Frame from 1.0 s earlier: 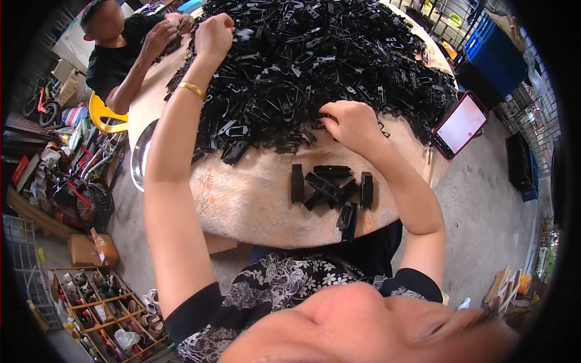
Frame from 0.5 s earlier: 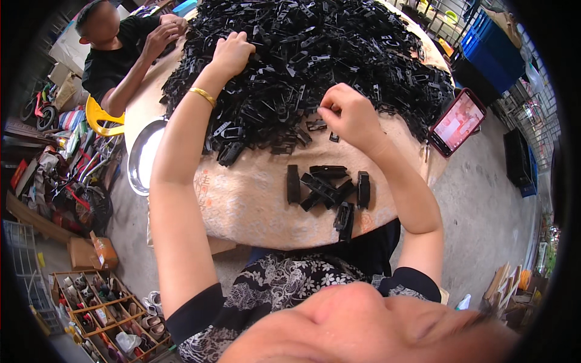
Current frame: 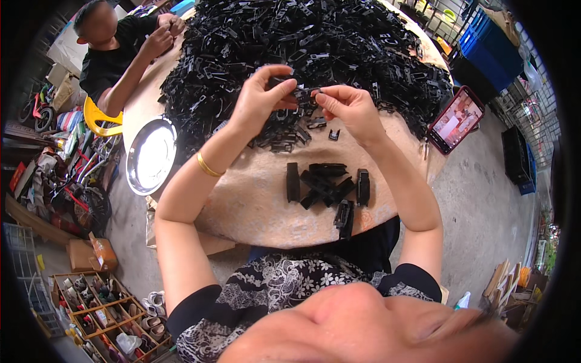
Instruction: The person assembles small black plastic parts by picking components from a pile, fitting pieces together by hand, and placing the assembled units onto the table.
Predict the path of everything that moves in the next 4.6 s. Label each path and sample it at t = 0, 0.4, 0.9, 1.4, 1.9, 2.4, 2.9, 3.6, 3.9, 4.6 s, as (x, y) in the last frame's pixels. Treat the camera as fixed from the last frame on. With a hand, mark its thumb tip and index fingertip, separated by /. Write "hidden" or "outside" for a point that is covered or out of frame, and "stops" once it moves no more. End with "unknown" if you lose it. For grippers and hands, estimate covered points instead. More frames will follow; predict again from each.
black plastic housing: (284, 84) (303, 94) (292, 82) (254, 74) (258, 72) (275, 80) (293, 95) (295, 96) (298, 97) (326, 170)
small black plastic insert: hidden hidden hidden hidden (297, 70) (314, 63) (302, 94) hidden hidden hidden
left hand: (293, 79)/(288, 68) (289, 89)/(299, 85) (281, 83)/(285, 70) (244, 67)/(249, 59) (246, 69)/(251, 60) (262, 78)/(269, 69) (282, 91)/(288, 84) (297, 100)/(296, 76) (296, 104)/(298, 77) (241, 46)/(245, 43)
right hand: (318, 96)/(315, 96) (320, 95)/(324, 96) (318, 98)/(327, 101) (315, 115)/(309, 103) (303, 73)/(312, 73) (320, 68)/(315, 60) (309, 98)/(309, 92) (306, 99)/(304, 91) (316, 102)/(309, 92) (322, 116)/(323, 103)

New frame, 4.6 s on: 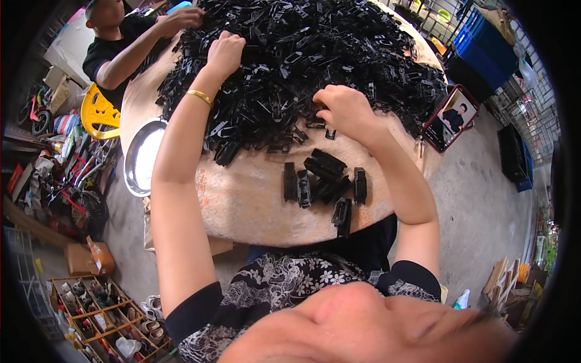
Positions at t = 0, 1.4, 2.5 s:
small black U-shaped clip: (330, 134) (309, 86) hidden
left hand: (238, 49)/(242, 46) (302, 98)/(303, 91) (289, 89)/(294, 82)
right hand: (319, 116)/(319, 104) (317, 84)/(318, 75) (314, 101)/(307, 94)

